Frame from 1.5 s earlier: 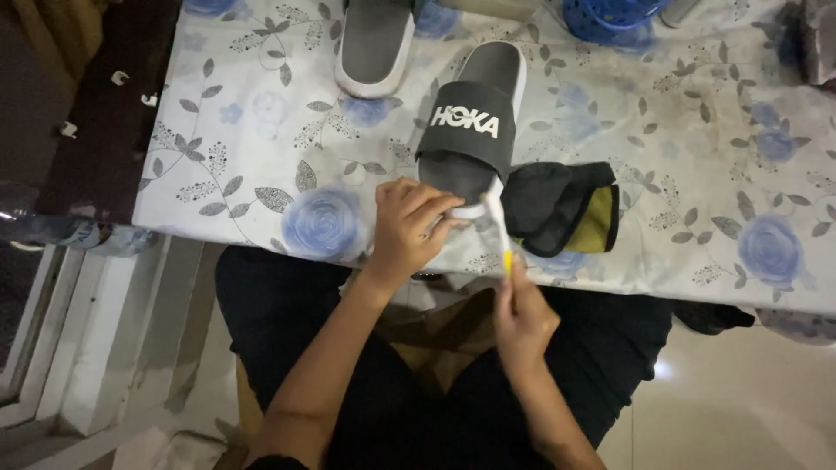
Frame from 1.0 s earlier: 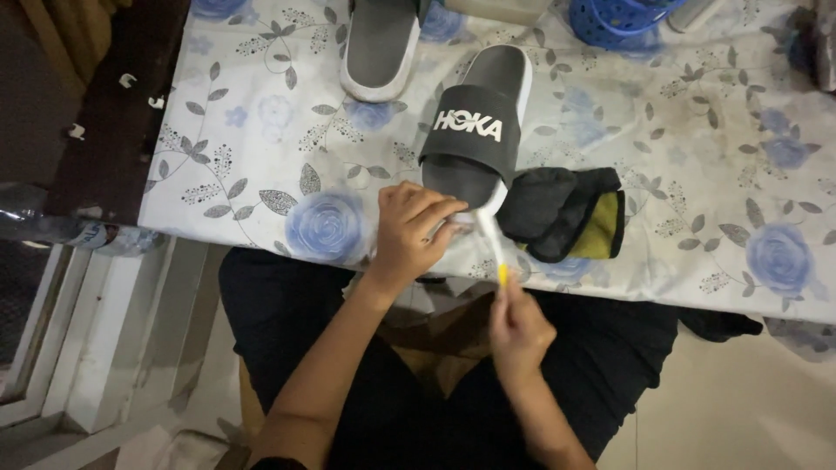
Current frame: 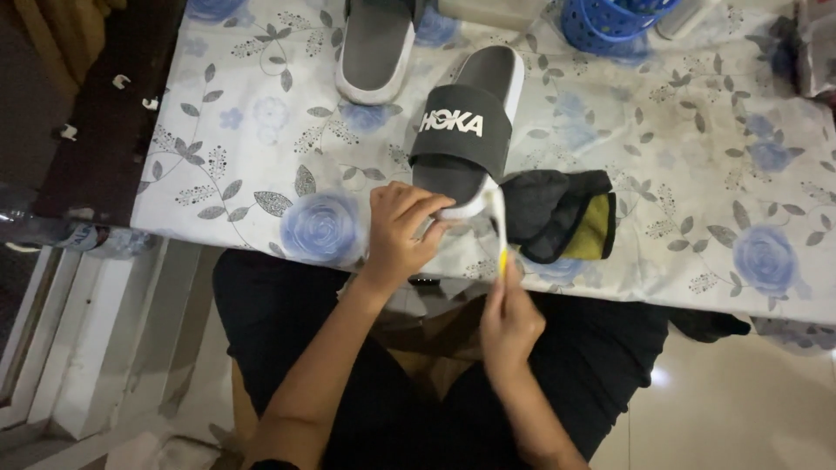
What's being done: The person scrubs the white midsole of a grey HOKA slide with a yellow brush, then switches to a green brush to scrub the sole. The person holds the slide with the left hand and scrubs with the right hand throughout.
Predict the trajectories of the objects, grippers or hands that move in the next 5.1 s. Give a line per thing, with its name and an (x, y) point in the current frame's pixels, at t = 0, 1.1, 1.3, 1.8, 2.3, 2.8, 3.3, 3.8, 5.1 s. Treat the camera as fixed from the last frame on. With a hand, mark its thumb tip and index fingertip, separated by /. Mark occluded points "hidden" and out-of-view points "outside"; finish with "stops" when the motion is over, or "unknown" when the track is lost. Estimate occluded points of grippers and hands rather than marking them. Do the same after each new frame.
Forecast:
grey HOKA slide with white midsole: (465, 132) (463, 128) (455, 125) (456, 131) (460, 137) (462, 133) (468, 132) (467, 126) (449, 121)
yellow and white toothbrush: (503, 258) (503, 240) (486, 257) (502, 244) (494, 265) (484, 275) (517, 256) (489, 275) (472, 260)
left hand: (452, 216)/(451, 205) (457, 214)/(448, 200) (449, 212)/(439, 198) (451, 217)/(445, 203) (448, 219)/(448, 209) (456, 221)/(451, 205) (453, 215)/(456, 204) (447, 213)/(449, 203) (434, 210)/(426, 196)
right hand: (502, 282)/(513, 257) (502, 264)/(511, 239) (486, 280)/(495, 260) (505, 267)/(509, 241) (496, 283)/(504, 264) (489, 291)/(496, 276) (516, 273)/(528, 257) (491, 296)/(500, 274) (474, 280)/(483, 260)

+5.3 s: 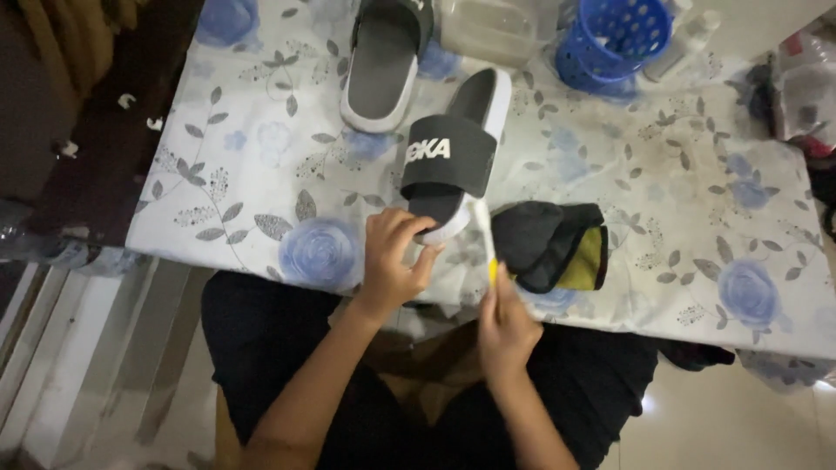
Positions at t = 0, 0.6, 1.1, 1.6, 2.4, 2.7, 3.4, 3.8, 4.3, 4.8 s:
yellow and white toothbrush: (492, 268) (477, 293) (480, 303) (494, 299) (476, 305) (477, 312) (486, 297) (514, 277) (505, 277) (471, 291)
left hand: (436, 242)/(432, 229) (441, 245)/(451, 235) (447, 245)/(449, 237) (439, 243)/(448, 237) (442, 245)/(449, 239) (441, 243)/(445, 235) (440, 244)/(446, 236) (434, 243)/(445, 235) (449, 247)/(444, 237) (443, 245)/(435, 234)
right hand: (494, 290)/(506, 269) (482, 309)/(488, 294) (483, 321)/(490, 304) (493, 317)/(503, 303) (477, 319)/(486, 305) (480, 329)/(488, 313) (487, 314)/(496, 297) (511, 300)/(524, 279) (508, 299)/(512, 277) (474, 314)/(477, 299)

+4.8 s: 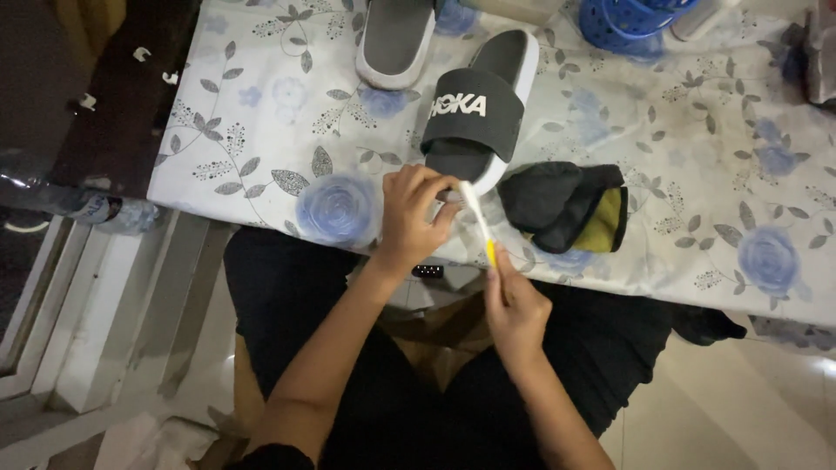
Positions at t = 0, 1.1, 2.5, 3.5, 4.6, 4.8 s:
grey HOKA slide with white midsole: (478, 115) (483, 112) (486, 119) (505, 122) (516, 105) (516, 104)
yellow and white toothbrush: (491, 248) (528, 235) (496, 265) (548, 252) (523, 255) (529, 254)
left hand: (465, 200)/(458, 187) (472, 199)/(468, 186) (462, 204)/(470, 194) (509, 218)/(484, 169) (515, 193)/(500, 178) (521, 195)/(500, 180)
right hand: (494, 271)/(497, 255) (529, 253)/(537, 232) (498, 279)/(506, 263) (547, 272)/(559, 251) (528, 276)/(533, 258) (532, 274)/(539, 255)

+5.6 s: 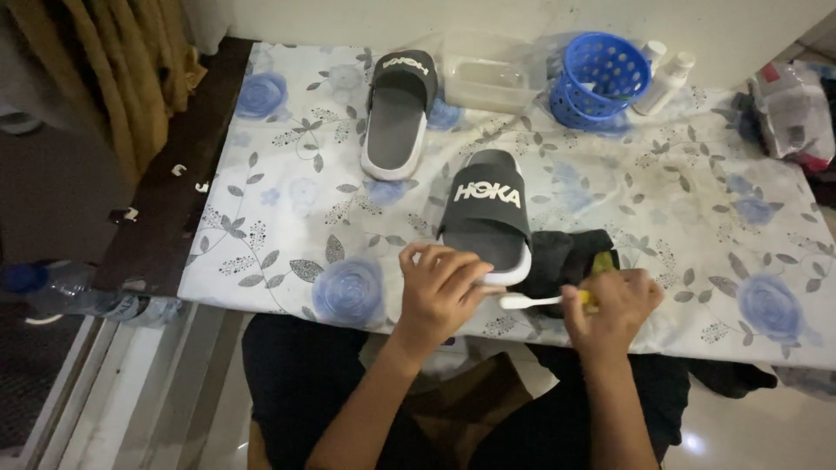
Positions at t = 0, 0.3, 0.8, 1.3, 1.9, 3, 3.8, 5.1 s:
yellow and white toothbrush: (579, 298) (579, 283) (593, 290) (550, 294) (560, 288) (589, 269) (552, 273) (547, 291)
left hand: (505, 279)/(493, 268) (501, 276)/(497, 275) (515, 281)/(509, 275) (507, 274)/(505, 273) (505, 273)/(504, 270) (502, 275)/(490, 263) (501, 277)/(494, 269) (470, 279)/(465, 269)
right hand: (566, 286)/(587, 292) (569, 273)/(593, 282) (581, 277)/(606, 283) (526, 286)/(559, 290) (543, 279)/(573, 281) (588, 248)/(590, 266) (541, 255)/(552, 268) (550, 308)/(550, 277)

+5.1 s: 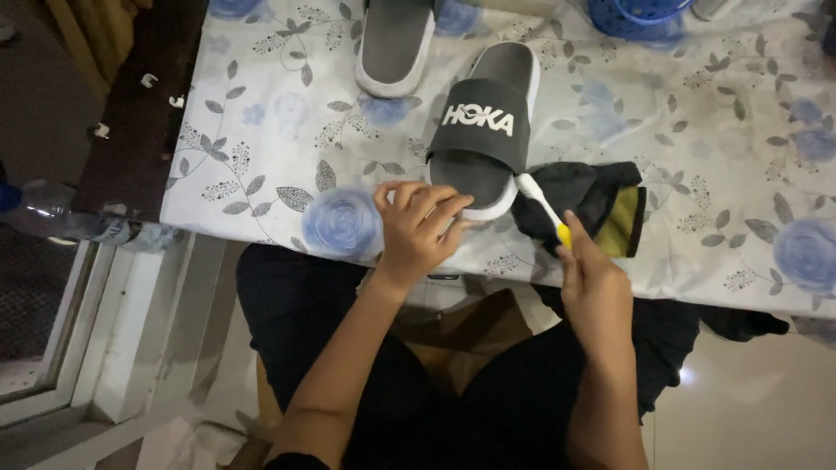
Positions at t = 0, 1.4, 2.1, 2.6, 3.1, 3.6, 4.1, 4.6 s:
grey HOKA slide with white midsole: (483, 131) (476, 123) (495, 132) (485, 138) (481, 143) (466, 119) (461, 108) (463, 115)
yellow and white toothbrush: (563, 232) (677, 123) (651, 8) outside outside outside outside outside
left hand: (474, 216)/(469, 205) (468, 220)/(377, 139) (443, 181)/(402, 130) (418, 188)/(408, 170) (420, 182)/(408, 175) (413, 162)/(393, 167) (408, 156)/(387, 161) (415, 164)/(395, 167)
right hand: (564, 251)/(569, 216) (679, 144)/(686, 131) (655, 23)/(658, 44) outside outside outside outside outside

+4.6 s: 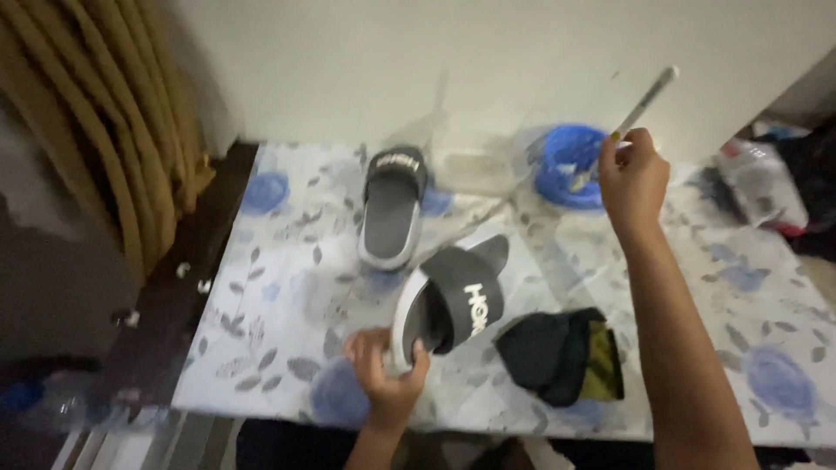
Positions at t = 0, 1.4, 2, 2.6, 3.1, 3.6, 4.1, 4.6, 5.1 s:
grey HOKA slide with white midsole: (452, 299) (465, 312) (490, 323) (540, 345) (568, 363) (588, 393) (560, 405) (521, 403) (478, 344)
yellow and white toothbrush: (618, 133) (603, 174) stops
green scrubbing brush: hidden (499, 171) (543, 157) (650, 293) (601, 332) (624, 361) (588, 370) (529, 392) (582, 311)
left hand: (417, 341)/(400, 345) (428, 351)/(414, 360) (442, 343)/(452, 335) (531, 319)/(517, 304) (544, 324)/(552, 311) (536, 394)/(574, 371) (523, 399)/(548, 387) (484, 422)/(492, 408) (438, 372)/(429, 382)
right hand: (610, 139)/(618, 148) (516, 178)/(513, 170) (565, 205)/(558, 181) (665, 323)/(633, 320) (648, 345)/(635, 366) (673, 341)/(659, 373) (627, 349)/(628, 372) (564, 375)/(572, 386) (601, 352)/(582, 339)

